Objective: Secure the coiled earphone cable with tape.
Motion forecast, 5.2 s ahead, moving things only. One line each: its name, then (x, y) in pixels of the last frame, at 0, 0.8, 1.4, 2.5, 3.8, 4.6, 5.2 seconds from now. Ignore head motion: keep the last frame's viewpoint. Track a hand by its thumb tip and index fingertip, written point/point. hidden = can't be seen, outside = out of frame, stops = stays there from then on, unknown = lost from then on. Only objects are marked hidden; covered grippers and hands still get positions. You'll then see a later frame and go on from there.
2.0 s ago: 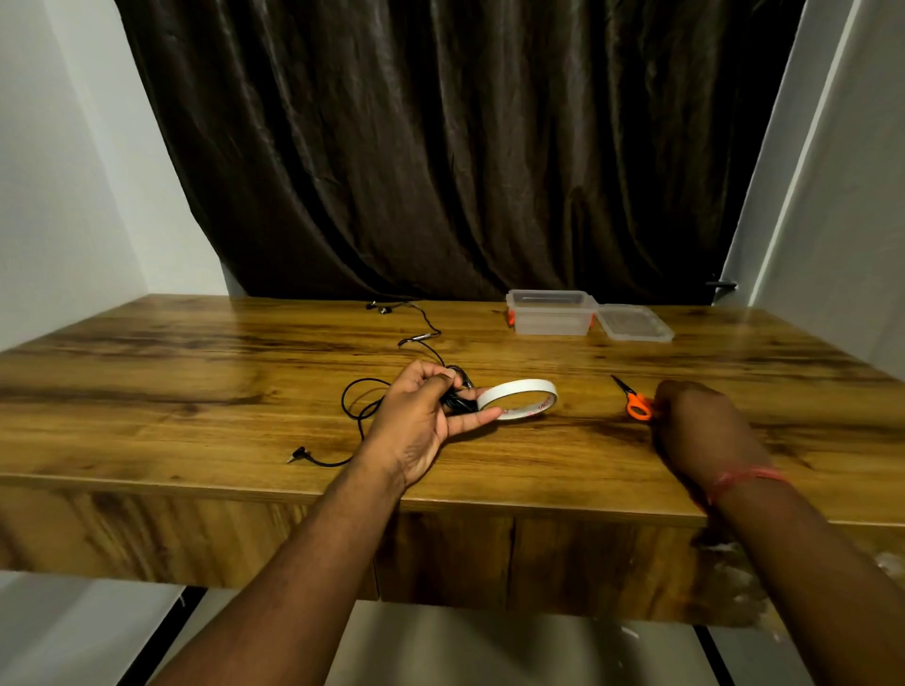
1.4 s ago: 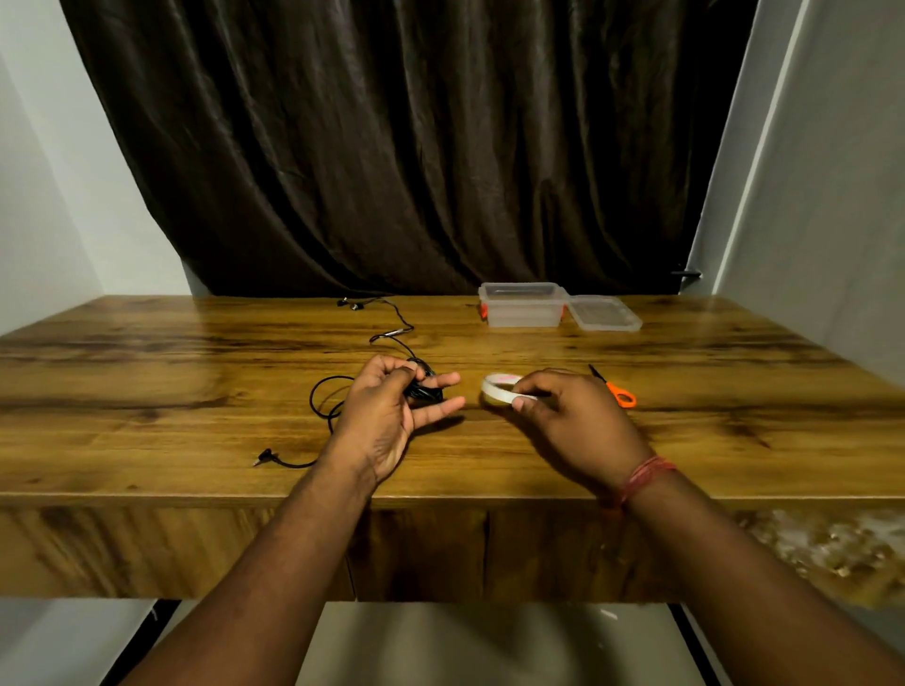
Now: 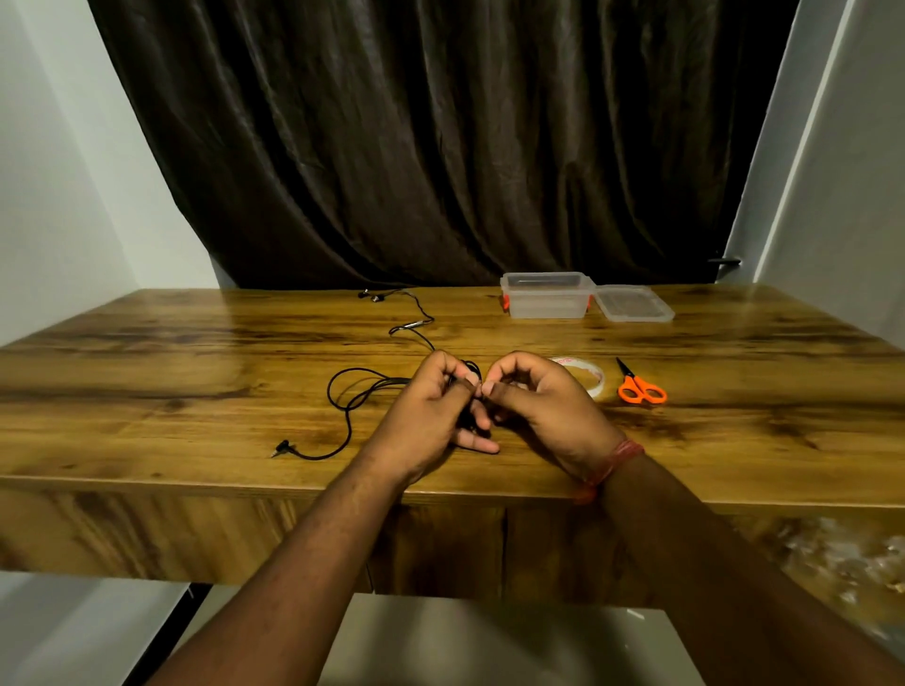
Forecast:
right hand: (481, 387)/(485, 384) (515, 370)/(513, 352) (518, 366)/(525, 339) (522, 369)/(529, 339) (500, 380)/(499, 338) (492, 388)/(485, 346) (474, 385)/(461, 331)

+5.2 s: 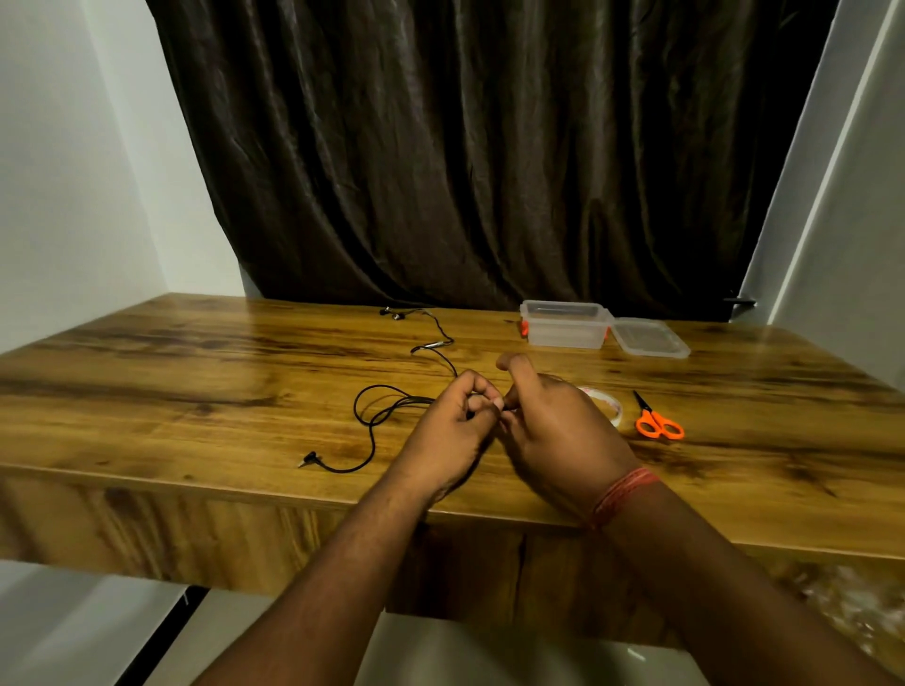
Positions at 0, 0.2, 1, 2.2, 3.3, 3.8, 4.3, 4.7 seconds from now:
black earphones: hidden hidden (502, 409) (508, 418) (500, 431) (512, 428) (516, 422) (518, 418)
left hand: (500, 407)/(502, 404) (497, 407)/(499, 404) (490, 391)/(486, 386) (509, 411)/(507, 405) (497, 404)/(498, 406) (505, 409)/(497, 408) (513, 420)/(500, 405) (508, 414)/(503, 411)
right hand: (501, 410)/(492, 357) (494, 416)/(487, 363) (513, 429)/(514, 361) (525, 412)/(524, 371) (511, 422)/(503, 402) (512, 425)/(507, 384) (521, 419)/(523, 389) (520, 418)/(522, 391)

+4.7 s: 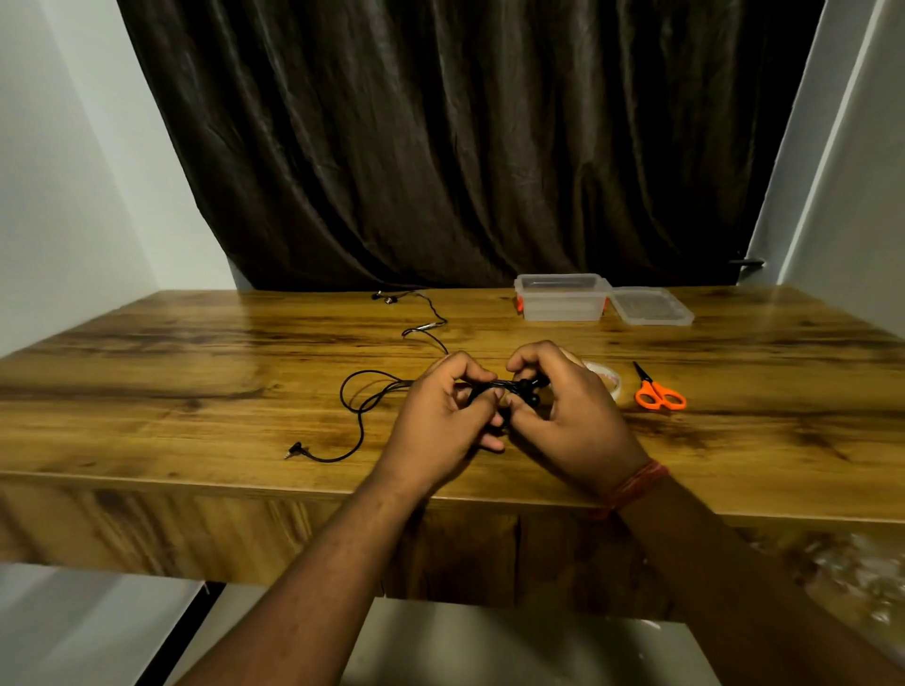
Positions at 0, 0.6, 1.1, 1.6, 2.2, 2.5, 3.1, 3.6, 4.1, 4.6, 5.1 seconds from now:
black earphones: (506, 397) (509, 414) (515, 420) (502, 427) (496, 425) (488, 422) (488, 424) (510, 395) (496, 389) (494, 394) (502, 397)
left hand: (496, 393)/(491, 390) (505, 403)/(507, 404) (511, 405)/(509, 410) (506, 401)/(500, 403) (493, 391)/(495, 393) (488, 387)/(490, 388) (491, 384)/(491, 388) (497, 384)/(490, 372) (479, 367)/(483, 370) (476, 369)/(482, 375) (467, 360)/(477, 354)
right hand: (508, 397)/(509, 369) (519, 379)/(514, 375) (523, 382)/(526, 357) (512, 393)/(510, 366) (501, 398)/(497, 374) (494, 401)/(489, 378) (502, 393)/(501, 366) (524, 378)/(517, 372) (520, 370)/(500, 369) (521, 375)/(505, 375) (543, 365)/(530, 348)

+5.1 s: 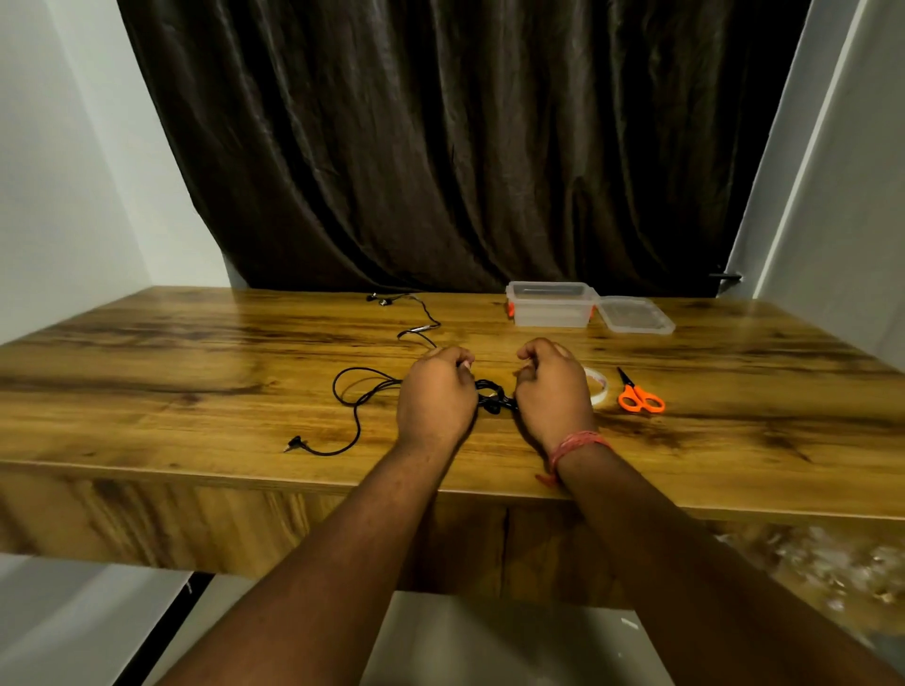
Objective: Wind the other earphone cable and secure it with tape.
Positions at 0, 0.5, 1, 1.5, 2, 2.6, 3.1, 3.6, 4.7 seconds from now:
black earphones: (493, 397) (471, 394) (532, 396) stops
black earphones with silver remote: (369, 383) (369, 383) (352, 406) (417, 388) (428, 329) (405, 339) (431, 351) (405, 335) (422, 343)
left hand: (461, 361)/(471, 355) (376, 399)/(380, 389) (347, 440)/(345, 444) (448, 394)/(458, 408) (466, 366)/(476, 373) (413, 332)/(429, 323) (441, 352)/(454, 366) (394, 324)/(398, 328) (424, 364)/(433, 376)
right hand: (533, 368)/(521, 351) (471, 398)/(464, 390) (437, 443)/(437, 431) (468, 383)/(463, 392) (463, 330)/(460, 335) (429, 375)/(425, 369) (465, 340)/(453, 336) (434, 371)/(418, 354) (444, 344)/(434, 340)

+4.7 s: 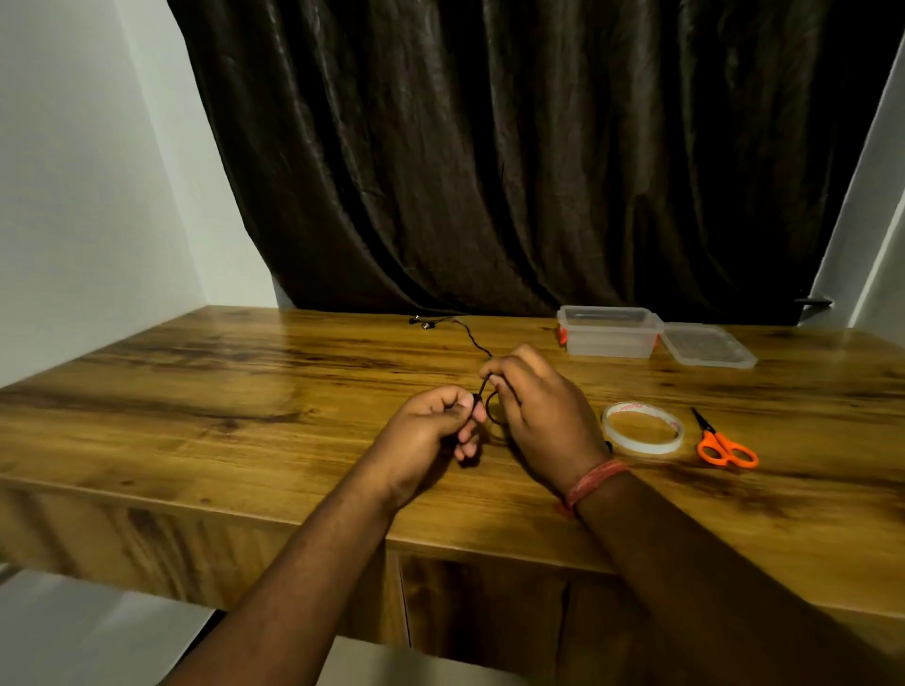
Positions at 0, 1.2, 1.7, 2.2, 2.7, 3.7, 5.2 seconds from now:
black earphones with silver remote: (481, 397) (467, 407) (440, 377) (462, 387) (438, 376) (475, 406) (474, 405)
left hand: (471, 402)/(481, 415) (469, 396)/(476, 413) (434, 366)/(454, 345) (462, 390)/(481, 401) (431, 367)/(456, 355) (465, 401)/(479, 409) (465, 374)/(480, 410)
right hand: (494, 379)/(483, 374) (490, 385)/(494, 388) (447, 426)/(450, 421) (471, 407)/(474, 402) (463, 415)/(464, 421) (494, 379)/(482, 381) (486, 381)/(485, 382)

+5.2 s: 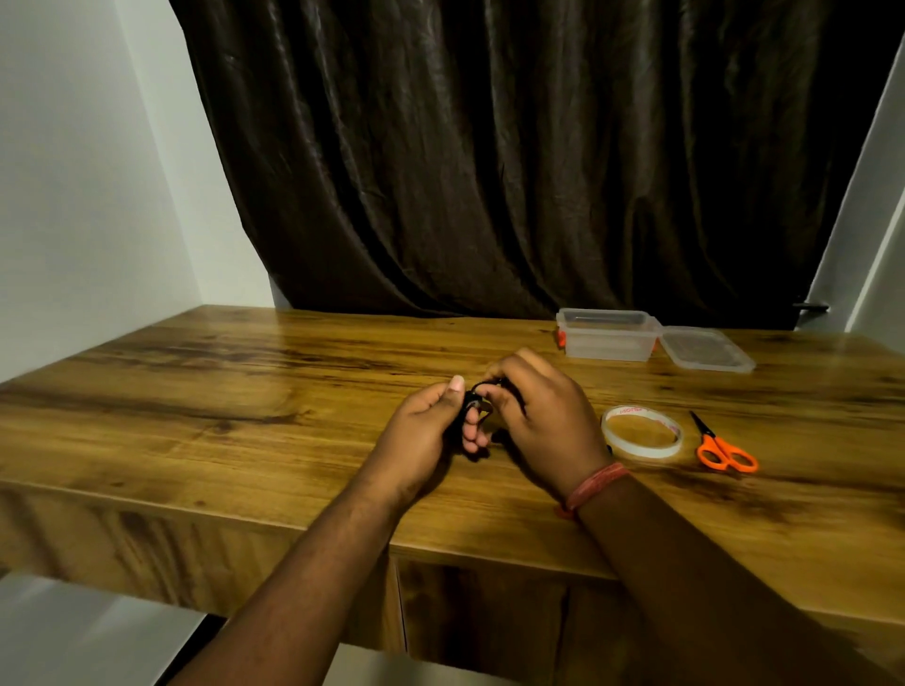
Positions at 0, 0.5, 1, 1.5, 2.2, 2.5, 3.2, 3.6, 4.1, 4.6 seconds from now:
black earphones with silver remote: (474, 407) (443, 379) (444, 391) (478, 422) (480, 425) (487, 422) (489, 426) (476, 420) (462, 404) (464, 409)
left hand: (465, 376)/(480, 412) (428, 369)/(449, 357) (440, 378)/(464, 371) (469, 408)/(485, 423) (466, 389)/(479, 391) (466, 391)/(471, 395) (468, 398)/(481, 403) (439, 368)/(465, 394) (447, 394)/(462, 392) (455, 392)/(470, 392)
right hand: (486, 383)/(485, 384) (461, 421)/(467, 430) (459, 420)/(459, 416) (489, 407)/(472, 400) (479, 394)/(478, 393) (480, 392)/(480, 391) (486, 388)/(483, 389) (491, 381)/(478, 374) (635, 362)/(621, 355) (663, 441)/(646, 424)

